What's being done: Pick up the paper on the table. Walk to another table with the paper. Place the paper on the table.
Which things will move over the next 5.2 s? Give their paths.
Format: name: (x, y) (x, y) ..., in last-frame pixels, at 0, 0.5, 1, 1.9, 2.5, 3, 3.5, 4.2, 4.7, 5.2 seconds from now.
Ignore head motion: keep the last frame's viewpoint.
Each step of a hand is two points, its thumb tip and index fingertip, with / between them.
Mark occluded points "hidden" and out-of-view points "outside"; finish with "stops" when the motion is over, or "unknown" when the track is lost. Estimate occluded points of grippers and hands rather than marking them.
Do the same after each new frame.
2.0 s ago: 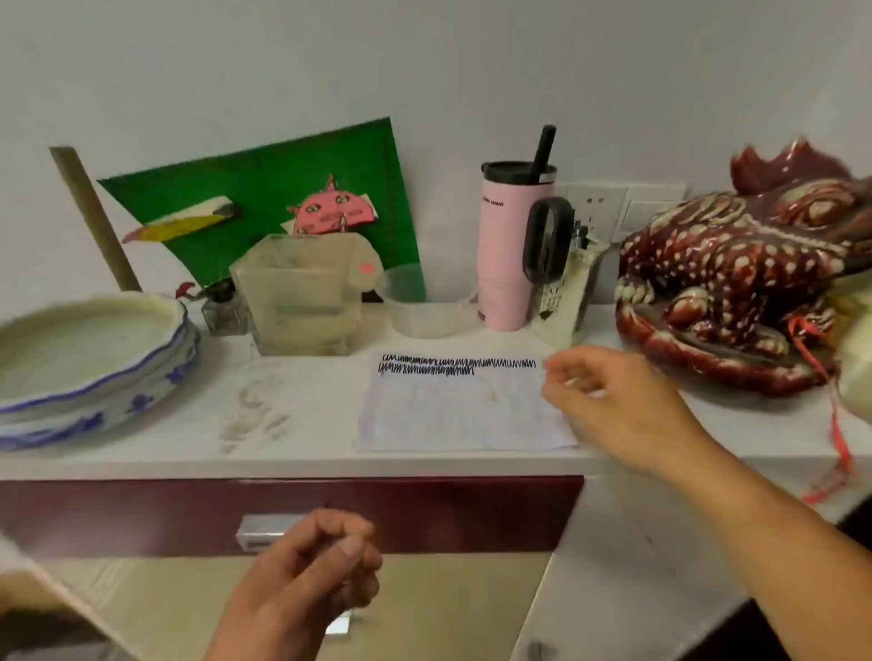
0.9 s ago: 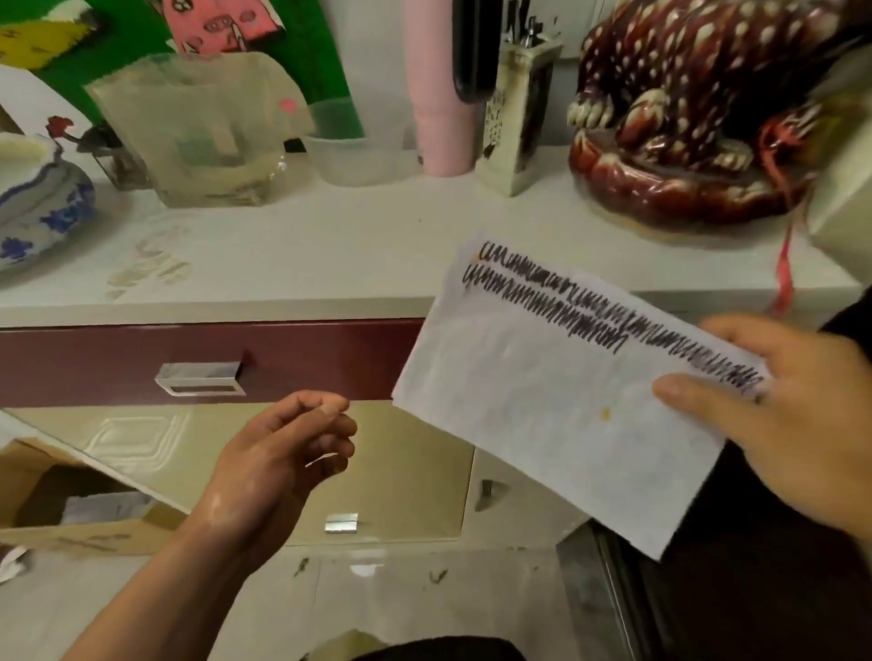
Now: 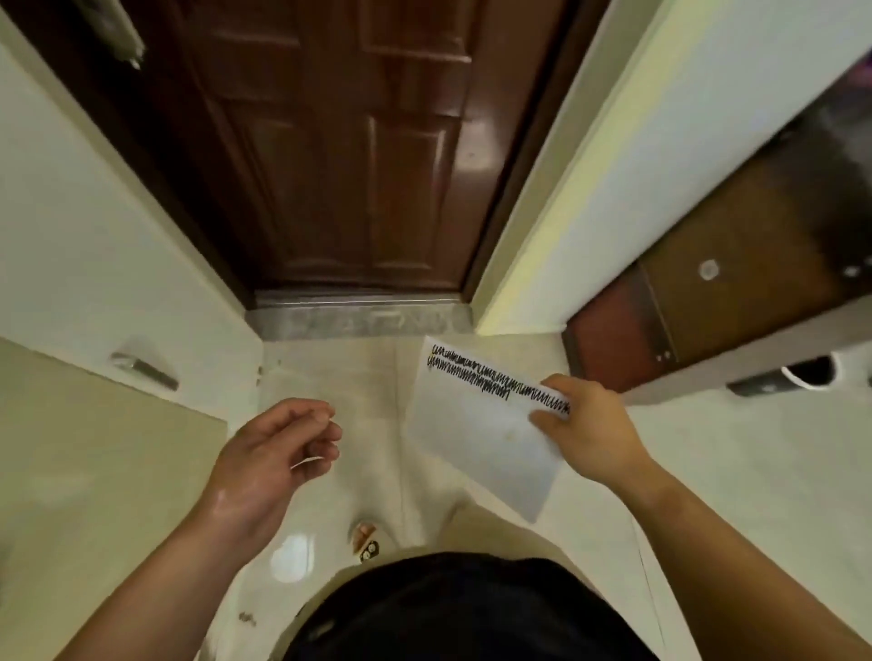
white paper with black scribbles: (486, 425) (821, 656) outside outside outside outside outside outside outside outside
left hand: (323, 417)/(334, 416) (682, 520)/(699, 529) outside outside outside outside outside outside outside outside
right hand: (537, 416)/(531, 407) outside outside outside outside outside outside outside outside outside

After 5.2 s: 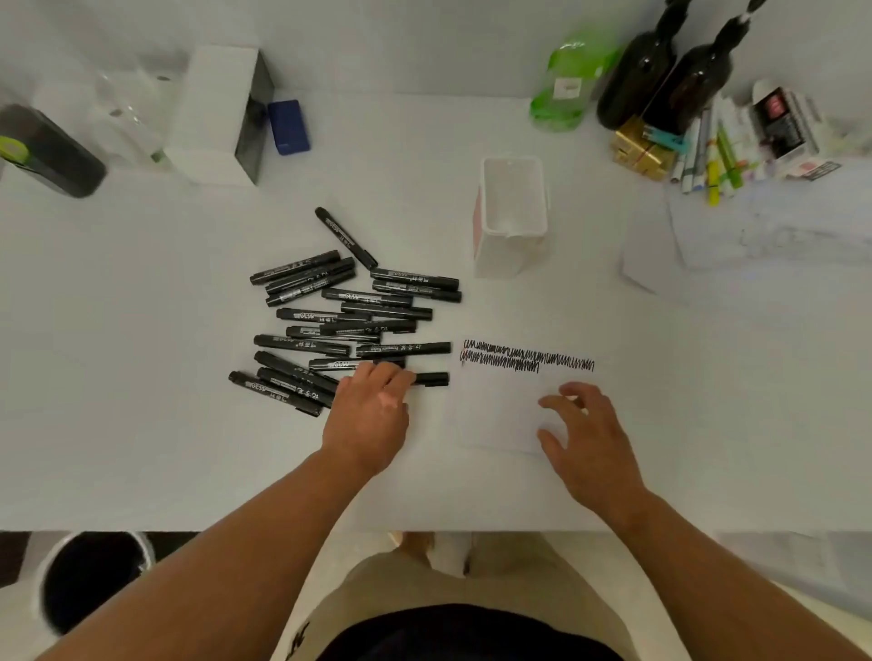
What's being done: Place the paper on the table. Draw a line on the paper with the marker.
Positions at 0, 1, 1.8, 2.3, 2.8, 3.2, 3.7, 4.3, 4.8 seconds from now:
black marker: (416, 379) (531, 422) (596, 365) (616, 359) (580, 366) (577, 366) (580, 367) (614, 357) (589, 348)
left hand: (397, 406)/(408, 377) (511, 434)/(503, 396) (584, 382)/(579, 392) (519, 400)/(500, 351) (512, 408)/(492, 358) (512, 408)/(491, 357) (512, 408)/(492, 357) (477, 384)/(483, 341) (507, 411)/(477, 374)
right hand: (544, 437)/(544, 406) (549, 443)/(556, 430) (578, 358)/(579, 371) (591, 356)/(589, 348) (554, 366)/(556, 358) (553, 367)/(554, 359) (558, 368)/(558, 361) (582, 356)/(590, 353) (577, 346)/(578, 348)

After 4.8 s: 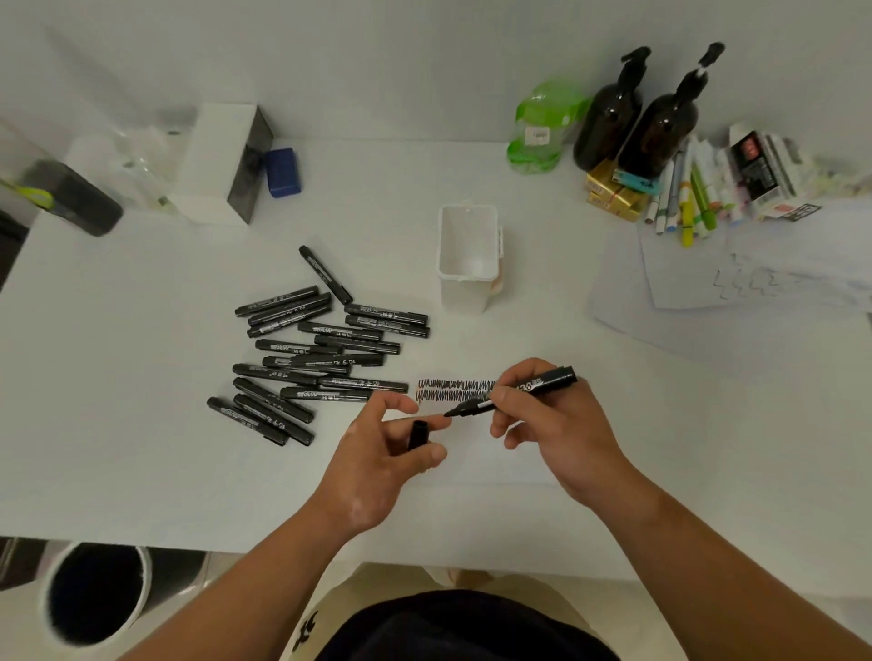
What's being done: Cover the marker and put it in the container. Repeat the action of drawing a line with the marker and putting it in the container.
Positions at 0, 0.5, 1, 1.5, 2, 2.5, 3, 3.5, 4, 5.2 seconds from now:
black marker: (512, 393) (467, 407) (483, 396) (471, 391) (424, 392) (455, 326) (452, 263) (448, 267) stops
black marker: (247, 421) (247, 421) (247, 421) (247, 421) (247, 421) (247, 421) (247, 421) (247, 421) (265, 438) (499, 434)
left hand: (440, 450)/(415, 412) (438, 430)/(433, 382) (459, 391)/(450, 406) (445, 390)/(435, 405) (434, 394)/(434, 370) (391, 399)/(399, 393) (337, 423)/(344, 418) (281, 438)/(288, 427) (248, 450)/(265, 433) (480, 450)/(477, 460)
right hand: (496, 391)/(496, 394) (463, 414)/(458, 398) (467, 404)/(459, 388) (449, 404)/(443, 386) (447, 418)/(449, 414) (474, 302)/(477, 303) (462, 252)/(460, 257) (453, 249)/(456, 265) (450, 410)/(447, 414) (463, 437)/(474, 446)

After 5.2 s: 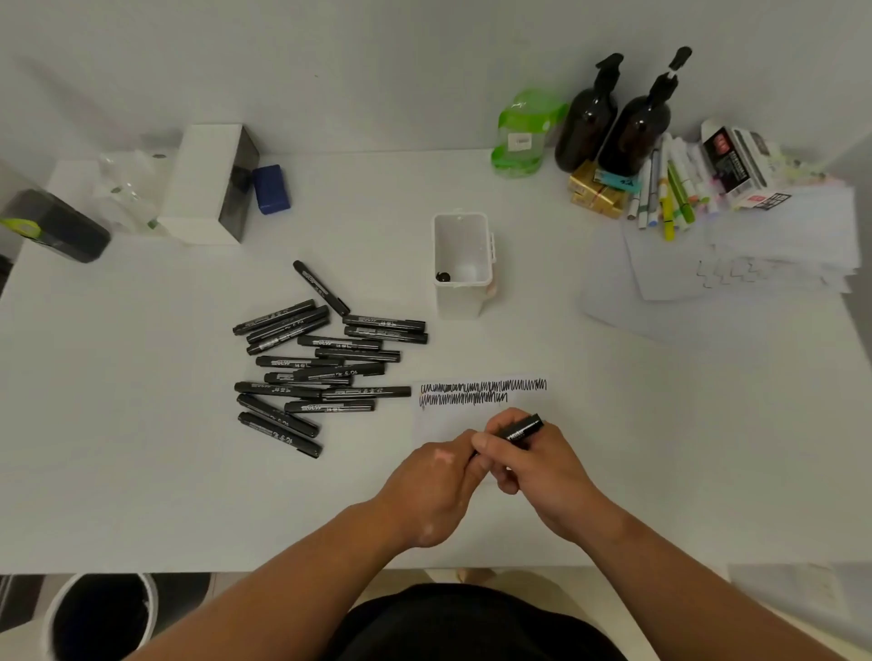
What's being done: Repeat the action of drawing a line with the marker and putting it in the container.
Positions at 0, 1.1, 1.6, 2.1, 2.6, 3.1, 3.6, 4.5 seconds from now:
black marker: (507, 433) (547, 399) (543, 404) (547, 402) (558, 400) (547, 400) (513, 407) (474, 411)
left hand: (490, 450)/(488, 460) (471, 459)/(472, 405) (471, 461)/(472, 405) (470, 460)/(471, 404) (469, 458)/(470, 401) (442, 449)/(442, 418) (444, 439)/(452, 419) (418, 359)/(418, 406)
right hand: (473, 438)/(483, 447) (524, 395)/(526, 392) (523, 401)/(522, 395) (528, 400)/(526, 394) (537, 401)/(534, 394) (541, 389)/(540, 397) (508, 403)/(506, 399) (462, 415)/(472, 408)

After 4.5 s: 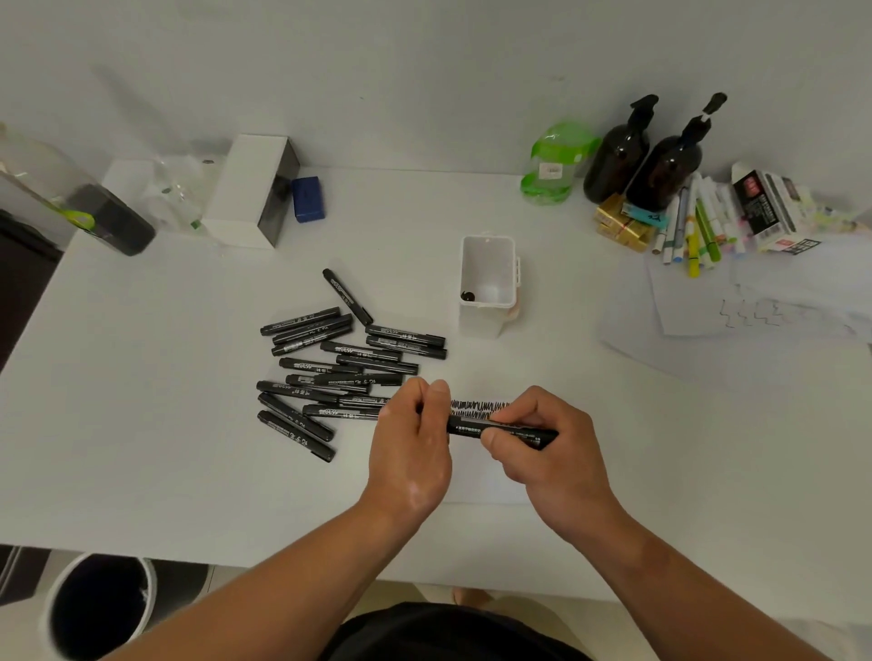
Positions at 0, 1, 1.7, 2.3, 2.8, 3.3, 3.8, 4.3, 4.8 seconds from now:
black marker: (490, 431) (453, 404) (523, 261) (475, 292) stops
black marker: (296, 436) (296, 436) (296, 436) (296, 436) (304, 439) (333, 469) (439, 469) (503, 458) (529, 462)
left hand: (440, 375)/(436, 421) (458, 420)/(468, 417) (399, 449)/(405, 452) (359, 454)/(364, 459) (284, 448)/(300, 421) (330, 475)/(331, 466) (443, 483)/(440, 464) (490, 469)/(487, 474) (527, 481)/(511, 471)
right hand: (479, 434)/(490, 427) (475, 423)/(472, 405) (538, 243)/(541, 236) (472, 289)/(476, 298) (473, 289)/(481, 282) (470, 455)/(467, 450) (459, 493)/(460, 476) (499, 457)/(495, 456) (515, 454)/(522, 462)

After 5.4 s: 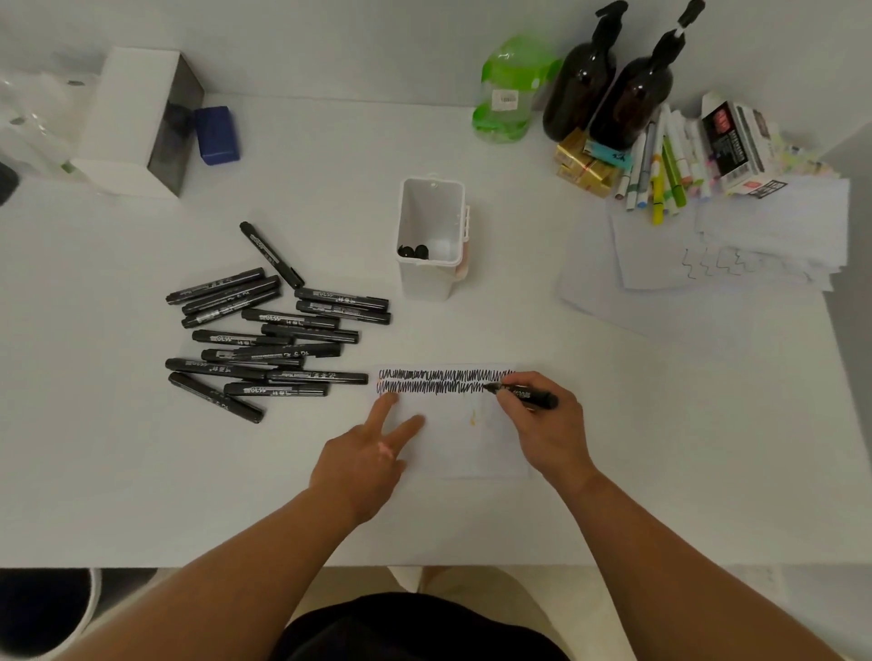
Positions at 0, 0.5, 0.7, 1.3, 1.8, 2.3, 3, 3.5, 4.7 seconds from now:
black marker: (522, 394) (524, 393) (525, 397) (535, 393) (480, 424) (425, 444) (421, 490) (361, 428) (445, 240)
left hand: (405, 455)/(418, 409) (403, 454)/(416, 409) (403, 454)/(417, 409) (407, 457)/(420, 404) (384, 479)/(383, 439) (382, 462)/(388, 447) (358, 422)/(352, 480) (362, 419)/(346, 417) (270, 358)/(290, 338)
right hand: (503, 393)/(503, 386) (506, 395)/(506, 387) (506, 397)/(504, 390) (515, 392)/(515, 386) (484, 413)/(472, 415) (444, 430)/(435, 428) (436, 466)/(448, 482) (406, 418)/(415, 430) (440, 247)/(445, 238)

